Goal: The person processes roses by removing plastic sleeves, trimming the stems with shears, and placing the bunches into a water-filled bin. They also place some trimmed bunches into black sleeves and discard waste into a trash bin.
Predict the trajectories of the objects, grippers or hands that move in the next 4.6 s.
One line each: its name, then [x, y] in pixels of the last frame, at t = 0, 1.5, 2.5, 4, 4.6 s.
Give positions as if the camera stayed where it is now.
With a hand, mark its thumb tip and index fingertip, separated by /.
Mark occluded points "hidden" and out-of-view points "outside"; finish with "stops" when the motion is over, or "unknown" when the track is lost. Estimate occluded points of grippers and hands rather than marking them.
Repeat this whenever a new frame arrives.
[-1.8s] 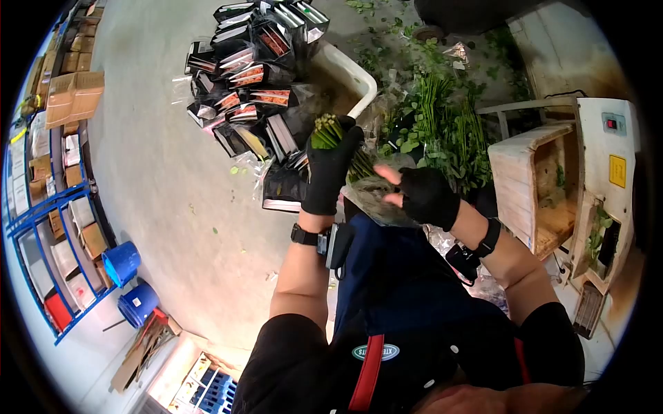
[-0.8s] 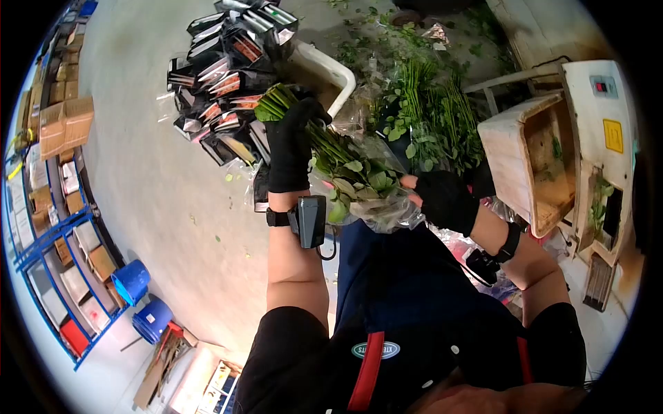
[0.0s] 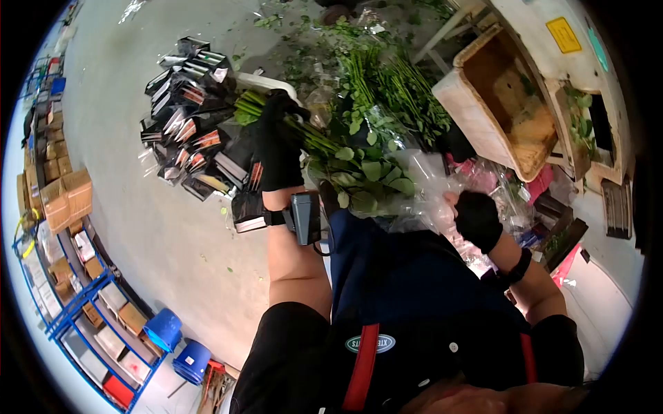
leafy rose bunch with black collar: [347, 168] [316, 213] [367, 142] [361, 186] [329, 103]
clear plastic sleeve: [423, 191] [426, 175] hidden hidden hidden
white stem tie: hidden hidden [338, 35] [416, 129] hidden
left hand: [288, 110]/[291, 101] [193, 235]/[202, 215] [388, 196]/[369, 161] [352, 207]/[332, 175] [337, 108]/[333, 95]
right hand: [455, 212]/[451, 201] [487, 200]/[490, 192] [395, 230]/[374, 203] [423, 107]/[426, 106] [405, 126]/[403, 97]

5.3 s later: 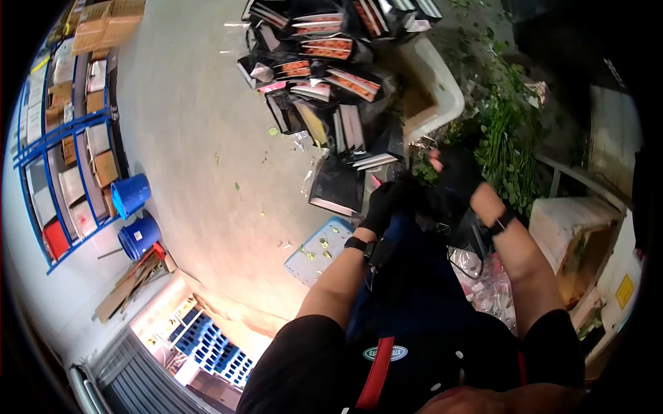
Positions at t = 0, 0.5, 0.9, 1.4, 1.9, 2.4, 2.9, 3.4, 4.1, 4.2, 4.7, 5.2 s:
orange rose bunch with black collar: [354, 86] [350, 79] [399, 79] [471, 180] [490, 204] [496, 217] [445, 190] [417, 176] [500, 233] [513, 225] [492, 160] [492, 160]
clear plastic sleeve: hidden hidden hidden [481, 176] [496, 208] [503, 228] [454, 200] [425, 181] [380, 144] [323, 151] [248, 108] [248, 108]
white stem tie: hidden hidden hidden [397, 107] [505, 136] [535, 184] [592, 74] hidden hidden hidden hidden hidden
left hand: [402, 193]/[406, 188] [383, 164]/[384, 161] [397, 170]/[394, 161] [439, 174]/[430, 141] [496, 205]/[496, 195] [506, 232]/[498, 210] [446, 208]/[446, 194] [408, 183]/[400, 156] [365, 172]/[366, 160] [296, 174]/[296, 161] [211, 198]/[192, 203] [336, 175]/[329, 163]
right hand: [434, 163]/[433, 155] [353, 95]/[354, 93] [399, 95]/[405, 94] [503, 249]/[504, 248] [516, 289]/[516, 289] [554, 191]/[552, 197] [581, 172]/[581, 157] [500, 258]/[498, 259] [534, 322]/[530, 313] [522, 314]/[517, 313] [446, 172]/[450, 172] [360, 113]/[369, 113]

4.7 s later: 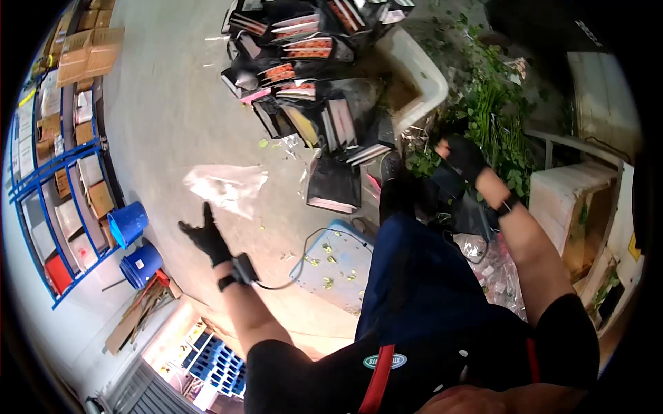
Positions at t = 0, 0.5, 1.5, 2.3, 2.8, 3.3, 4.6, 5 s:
orange rose bunch with black collar: [339, 122] [347, 123] [453, 182] [477, 222] [467, 196] [449, 164] [366, 223] [430, 156]
clear plastic sleeve: hidden hidden [413, 113] [502, 124] [589, 158] [613, 267] hidden hidden
white stem tie: hidden hidden hidden hidden [570, 191] [521, 127] hidden hidden
left hand: [208, 208]/[189, 216] [331, 169]/[323, 157] [472, 200]/[470, 195] [504, 240]/[507, 233] [510, 244]/[517, 230] [492, 219]/[495, 204] [414, 285]/[415, 273] [491, 232]/[497, 223]
right hand: [440, 152]/[444, 151] [348, 107]/[356, 107] [522, 235]/[523, 215] [529, 165]/[520, 163] [582, 193]/[591, 182] [597, 312]/[600, 306] [570, 321]/[568, 316] [525, 315]/[539, 297]

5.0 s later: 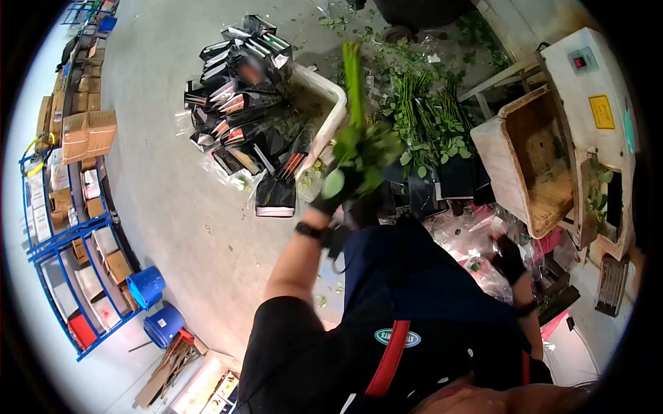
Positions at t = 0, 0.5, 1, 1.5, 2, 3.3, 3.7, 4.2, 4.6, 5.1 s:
orange rose bunch with black collar: [359, 155] [410, 122] [410, 122] [410, 122] [410, 122] [410, 122] [410, 122] [410, 122] [410, 122] hidden
thick rose bunch with black collar: [265, 155] [265, 155] [265, 155] [260, 149] [271, 145] [330, 136] [360, 123] [381, 142] [427, 181] [515, 219]
clear plastic sleeve: hidden hidden hidden hidden hidden [321, 141] [359, 140] [389, 165] [462, 229] [495, 246]
white stem tie: hidden hidden hidden hidden hidden [290, 81] [326, 55] [364, 84] [400, 107] [530, 176]
left hand: [357, 172]/[366, 165] [344, 154]/[336, 143] [281, 156]/[293, 156] [285, 168]/[282, 163] [261, 144]/[251, 141] [310, 155]/[311, 139] [344, 147]/[343, 139] [379, 88]/[377, 89] [408, 120]/[404, 110] [538, 178]/[531, 169]
right hand: [486, 256]/[495, 231] [450, 171]/[453, 157] [286, 132]/[293, 130] [249, 144]/[244, 122] [270, 138]/[266, 125] [338, 159]/[342, 151] [363, 133]/[369, 120] [408, 172]/[406, 131] [468, 266]/[472, 262] [499, 272]/[502, 269]

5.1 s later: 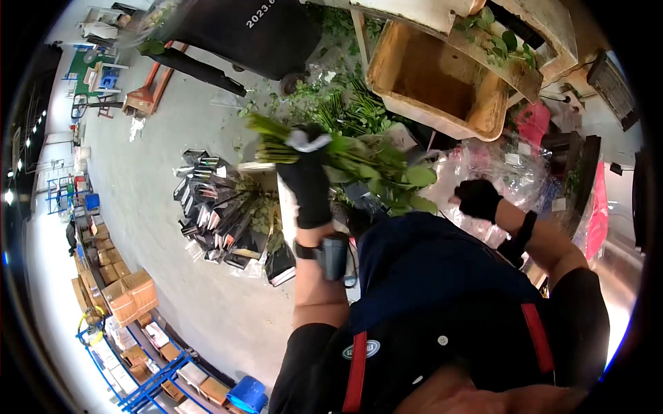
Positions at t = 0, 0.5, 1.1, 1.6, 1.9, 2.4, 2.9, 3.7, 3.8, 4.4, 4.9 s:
thick rose bunch with black collar: [363, 166] [359, 190] [279, 167] [296, 133] [284, 151] [350, 157] [268, 195] [350, 158] [356, 156] [334, 200] [333, 198]
clear plastic sleeve: [430, 186] [411, 185] [428, 178] [392, 157] [483, 191] hidden hidden hidden hidden hidden hidden
white stem tie: [307, 141] [291, 177] [137, 215] [165, 176] [145, 198] [260, 161] [152, 193] [367, 86] [391, 95] hidden hidden
left hand: [315, 133]/[307, 134] [316, 168]/[298, 157] [140, 198]/[153, 182] [173, 140]/[191, 141] [151, 184]/[161, 165] [292, 144]/[288, 129] [172, 170]/[183, 162] [367, 149]/[347, 135] [378, 150]/[359, 132] [366, 185]/[349, 174] [358, 176]/[343, 172]
right hand: [454, 204]/[457, 199] [409, 183]/[411, 170] [514, 196]/[516, 189] [442, 162]/[440, 149] [542, 220]/[547, 214] [372, 164]/[344, 129] [514, 207]/[515, 196] [392, 168]/[392, 150] [408, 112]/[409, 119] [522, 28]/[526, 28] outside

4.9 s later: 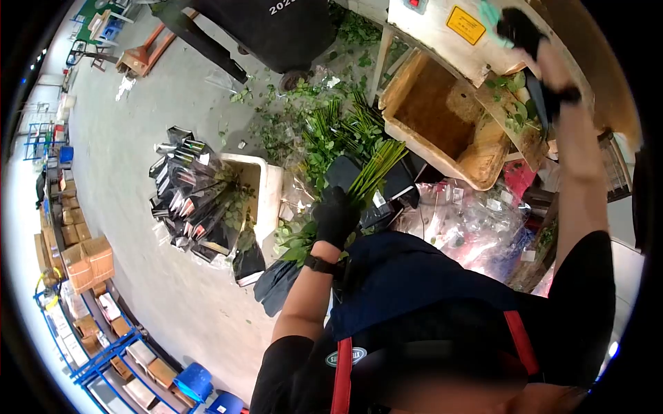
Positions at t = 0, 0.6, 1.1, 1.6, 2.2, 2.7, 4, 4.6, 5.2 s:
thick rose bunch with black collar: [326, 223] [336, 225] [341, 234] [330, 229] [324, 219] [330, 218] [322, 156] [272, 168] [272, 168]
mint green shears: [494, 23] [415, 177] [390, 187] [359, 176] [357, 167] [359, 164] hidden hidden hidden
sleeved rose bunch with black collar: [248, 261] [248, 261] [248, 261] [248, 261] [248, 261] [248, 261] [248, 261] [249, 261] [272, 249]
left hand: [356, 206]/[341, 198] [367, 201]/[352, 193] [358, 220]/[345, 208] [340, 215]/[327, 202] [331, 204]/[323, 198] [338, 206]/[330, 198] [339, 174]/[324, 163] [234, 260]/[220, 263] [247, 271]/[248, 265]
right hand: [492, 32]/[494, 31] [425, 190]/[432, 178] [398, 195]/[402, 183] [358, 174]/[364, 170] [368, 175]/[376, 167] [370, 170]/[374, 163] [469, 12]/[473, 0] [414, 95]/[415, 87] [239, 209]/[241, 200]

